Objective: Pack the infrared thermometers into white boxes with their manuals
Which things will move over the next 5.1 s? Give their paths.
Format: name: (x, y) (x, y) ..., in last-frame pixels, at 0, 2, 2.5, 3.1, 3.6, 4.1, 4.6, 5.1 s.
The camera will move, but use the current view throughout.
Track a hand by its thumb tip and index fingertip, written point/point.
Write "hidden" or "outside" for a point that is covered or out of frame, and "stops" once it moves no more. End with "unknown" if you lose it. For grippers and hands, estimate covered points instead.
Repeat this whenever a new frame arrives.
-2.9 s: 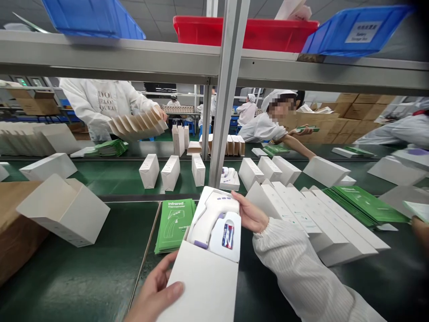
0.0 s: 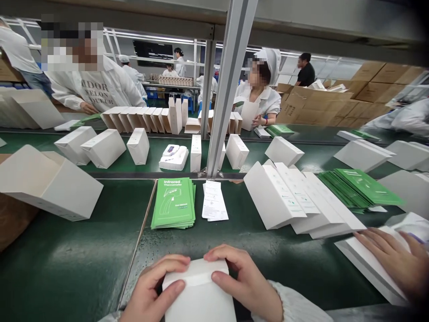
white product box: (199, 293) (186, 106) (212, 124) (210, 139) (196, 129) stops
left hand: (180, 279)/(185, 273) (164, 118)/(152, 112) (210, 121)/(206, 118) (205, 137)/(201, 135) (165, 190)/(153, 181) (167, 197)/(160, 185) stops
right hand: (213, 275)/(209, 263) (228, 245)/(222, 236) unknown

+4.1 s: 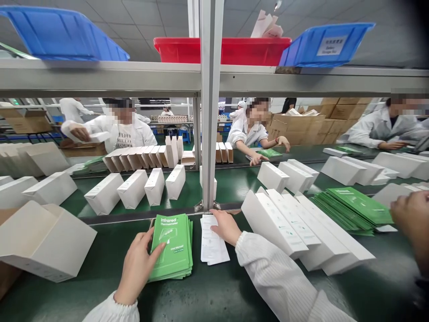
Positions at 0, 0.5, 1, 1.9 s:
green user manual: (170, 244) (171, 243) (171, 243) (170, 233)
white paper leaflet: (214, 239) (214, 239) (210, 236) (215, 255)
left hand: (163, 241)/(156, 227) (164, 241)/(157, 228) (163, 240)/(158, 227) (160, 236)/(152, 214)
right hand: (214, 227)/(210, 211) (214, 222)/(212, 220) (213, 216)/(214, 218) (214, 222)/(222, 226)

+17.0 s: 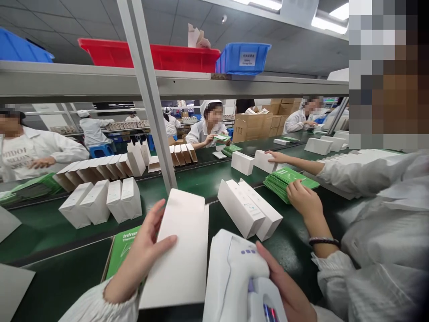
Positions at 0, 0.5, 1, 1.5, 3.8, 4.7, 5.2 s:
white product box: (178, 250) (161, 311) (166, 318) outside (176, 320) outside outside
white tray with infrared thermometer: (243, 282) (200, 222) (196, 232) (196, 244) hidden hidden hidden
left hand: (177, 229)/(163, 201) (160, 300)/(159, 250) (163, 307)/(164, 255) (165, 316)/(165, 267) unknown
right hand: (261, 223)/(246, 223) (215, 194)/(207, 195) (201, 199)/(198, 202) (206, 209)/(205, 212) (202, 296)/(208, 290) (192, 294)/(192, 300) (198, 321)/(197, 314)

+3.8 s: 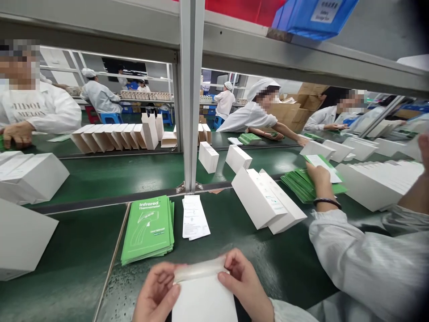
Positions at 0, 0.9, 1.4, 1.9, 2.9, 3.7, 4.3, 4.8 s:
white product box: (202, 295) (201, 310) (201, 316) (157, 256) (82, 154) stops
green user manual: (147, 227) (147, 227) (147, 227) (147, 227) (147, 227) (149, 221) stops
white paper leaflet: (195, 216) (195, 216) (195, 216) (195, 216) (195, 216) (191, 214) (190, 205) (196, 202)
right hand: (220, 274)/(225, 270) (213, 271)/(211, 276) (217, 297)/(215, 289) (226, 238)/(222, 220) (207, 216)/(204, 206) (198, 203)/(198, 191) (202, 192)/(199, 193) (209, 188)/(208, 196)

